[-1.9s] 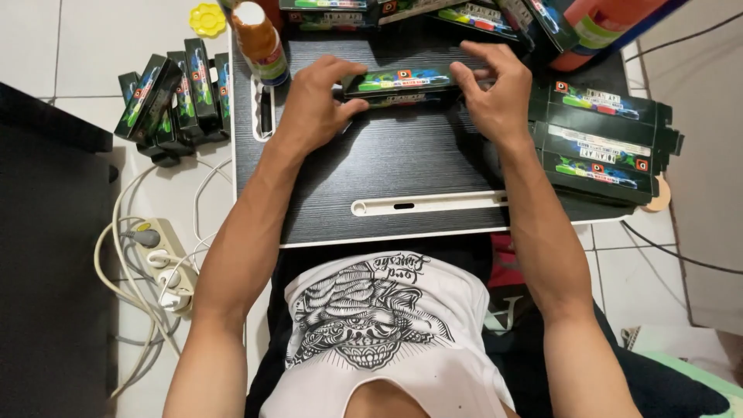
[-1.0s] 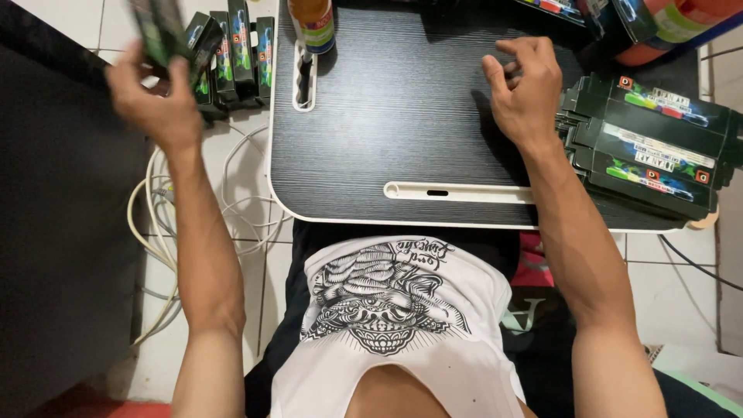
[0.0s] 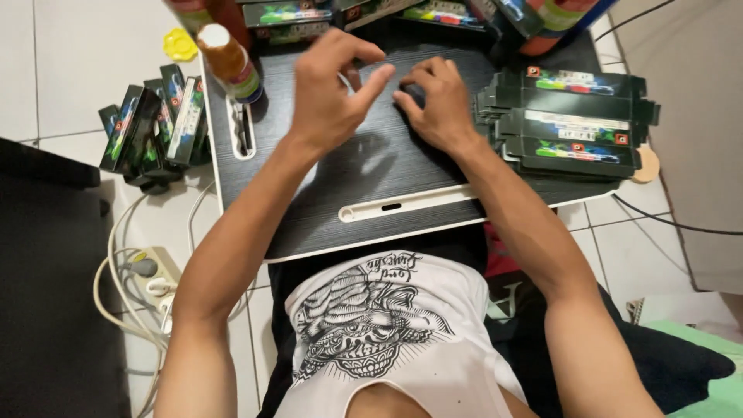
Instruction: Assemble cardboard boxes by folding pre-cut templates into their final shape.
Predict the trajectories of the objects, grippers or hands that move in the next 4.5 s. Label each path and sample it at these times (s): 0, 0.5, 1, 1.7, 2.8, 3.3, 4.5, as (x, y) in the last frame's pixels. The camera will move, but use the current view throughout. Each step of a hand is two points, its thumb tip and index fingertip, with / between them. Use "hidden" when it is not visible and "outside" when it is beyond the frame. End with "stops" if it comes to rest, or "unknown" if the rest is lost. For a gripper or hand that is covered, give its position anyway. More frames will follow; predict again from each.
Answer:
pre-cut green and white box template: (575, 120) (575, 120) (586, 114) (588, 113) (663, 47) (381, 100) (352, 105)
left hand: (391, 66)/(381, 64) (401, 97)/(380, 86) (398, 96)/(377, 95) (391, 98)/(379, 97) (384, 75)/(385, 77) (338, 89)/(340, 77) (396, 141)/(378, 121)
right hand: (394, 94)/(404, 82) (405, 89)/(415, 78) (520, 181)/(534, 111) (582, 134)/(579, 134) outside (456, 85)/(478, 60) (401, 131)/(410, 121)

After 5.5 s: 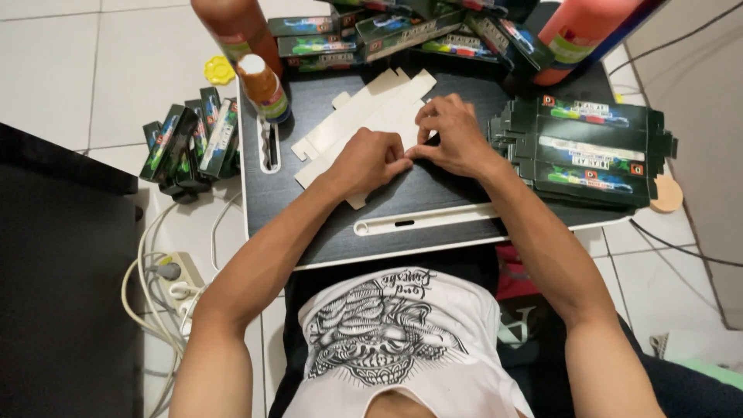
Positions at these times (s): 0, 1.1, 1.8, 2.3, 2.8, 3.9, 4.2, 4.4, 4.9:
left hand: (412, 161)/(398, 157) (409, 171)/(383, 145) (387, 199)/(384, 144) (411, 169)/(381, 142) (390, 198)/(384, 142) (401, 186)/(385, 140) (386, 204)/(386, 143) (380, 211)/(387, 143) (415, 178)/(389, 149)
right hand: (408, 153)/(425, 144) (411, 141)/(438, 115) (423, 120)/(445, 108) (411, 144)/(436, 106) (421, 126)/(449, 102) (421, 129)/(447, 96) (425, 120)/(453, 97) (427, 117)/(455, 94) (428, 142)/(435, 127)

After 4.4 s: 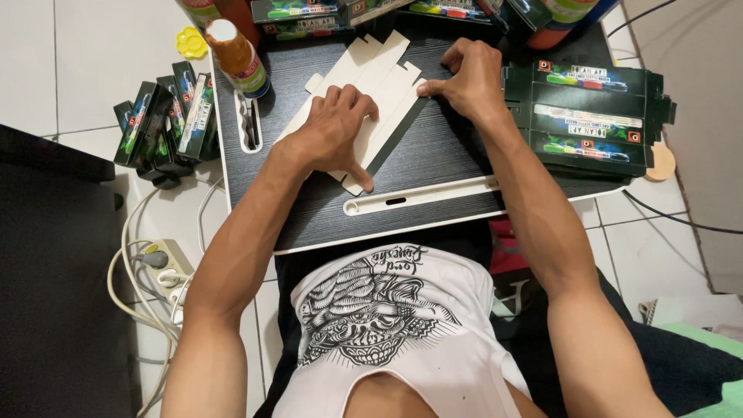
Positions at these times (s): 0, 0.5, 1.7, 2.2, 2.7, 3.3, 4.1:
pre-cut green and white box template: (354, 111) (351, 113) (364, 122) stops
left hand: (367, 193)/(372, 121) (402, 157)/(374, 127) (403, 131)/(380, 113) (388, 168)/(380, 113) (377, 198)/(380, 112) (394, 158)/(379, 110) (402, 131)/(375, 110)
right hand: (413, 91)/(443, 66) (415, 118)/(422, 102) (389, 116)/(410, 84) (397, 100)/(423, 77) (403, 82)/(426, 81) (399, 103)/(424, 78) (395, 113)/(421, 79)

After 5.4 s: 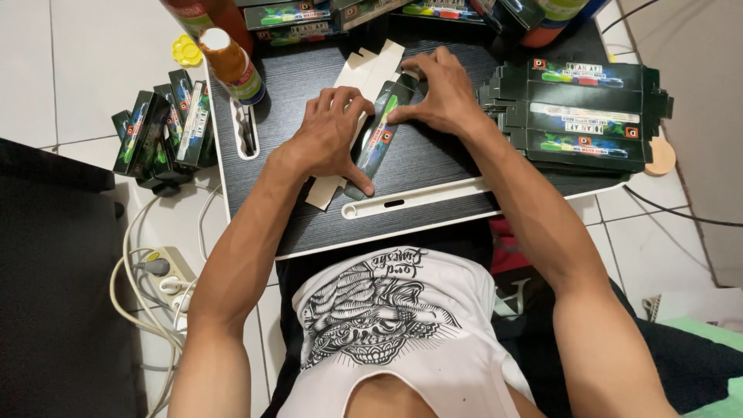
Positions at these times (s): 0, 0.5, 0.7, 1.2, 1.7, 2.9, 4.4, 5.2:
left hand: (372, 198)/(372, 110) (395, 169)/(373, 98) (402, 143)/(373, 86) (388, 116)/(382, 101) (343, 102)/(348, 84) (377, 124)/(362, 101) (382, 182)/(363, 104) (400, 130)/(363, 96)
right hand: (388, 120)/(403, 65) (400, 87)/(409, 65) (400, 82)/(410, 63) (419, 42)/(420, 51) (375, 107)/(383, 59) (388, 81)/(398, 73) (388, 80)/(407, 71) (385, 85)/(408, 72)

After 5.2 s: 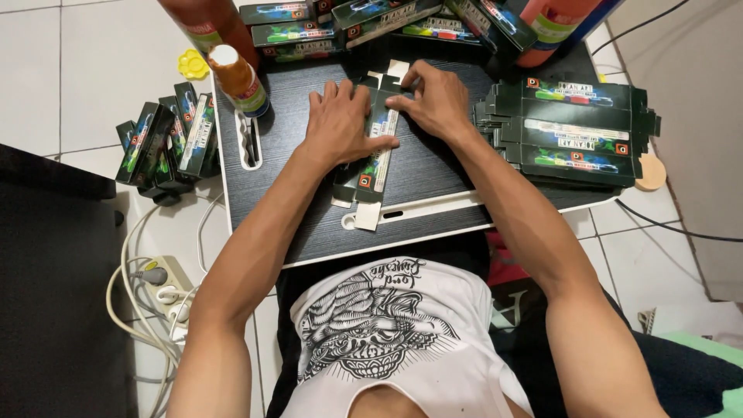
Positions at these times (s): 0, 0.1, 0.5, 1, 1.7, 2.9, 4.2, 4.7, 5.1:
left hand: (398, 144)/(363, 111) (396, 156)/(362, 113) (386, 200)/(367, 120) (381, 201)/(365, 120) (395, 179)/(367, 121) (398, 147)/(363, 117) (383, 202)/(367, 121) (384, 202)/(368, 121) (379, 112)/(353, 77)
right hand: (384, 101)/(406, 89) (384, 101)/(406, 89) (386, 102)/(407, 90) (383, 129)/(400, 91) (391, 102)/(403, 92) (378, 130)/(398, 91) (379, 135)/(395, 85) (389, 100)/(405, 87) (394, 94)/(402, 87)

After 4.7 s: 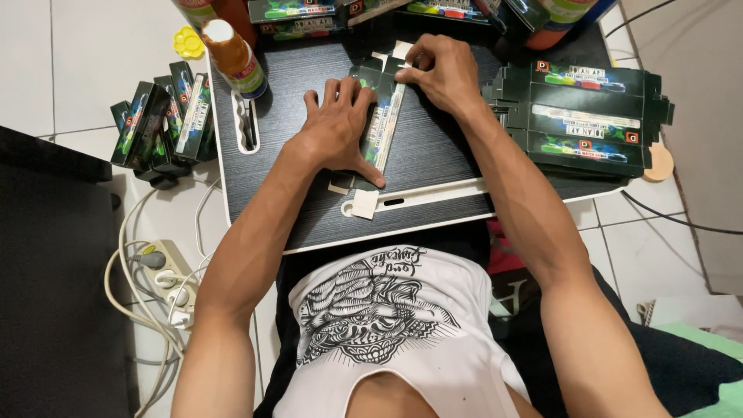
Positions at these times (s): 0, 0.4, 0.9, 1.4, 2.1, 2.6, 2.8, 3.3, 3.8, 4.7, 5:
pre-cut green and white box template: (371, 128) (370, 127) (390, 137) (416, 123) (375, 111) (357, 118) (361, 122) (370, 121) stops
left hand: (385, 186)/(371, 101) (383, 91)/(356, 52) (413, 111)/(418, 93) (322, 100)/(386, 64) (372, 135)/(374, 139) (392, 128)/(382, 118) (391, 121)/(386, 99) (398, 115)/(378, 110) (393, 153)/(381, 107) (384, 183)/(381, 104) (383, 183)/(380, 107)
right hand: (393, 79)/(410, 65) (398, 73)/(407, 65) (415, 50)/(417, 73) (441, 71)/(444, 58) (434, 77)/(435, 52) (390, 107)/(404, 54) (383, 105)/(409, 70) (392, 97)/(400, 80) (395, 88)/(421, 70) (391, 112)/(414, 51) (398, 86)/(432, 67)

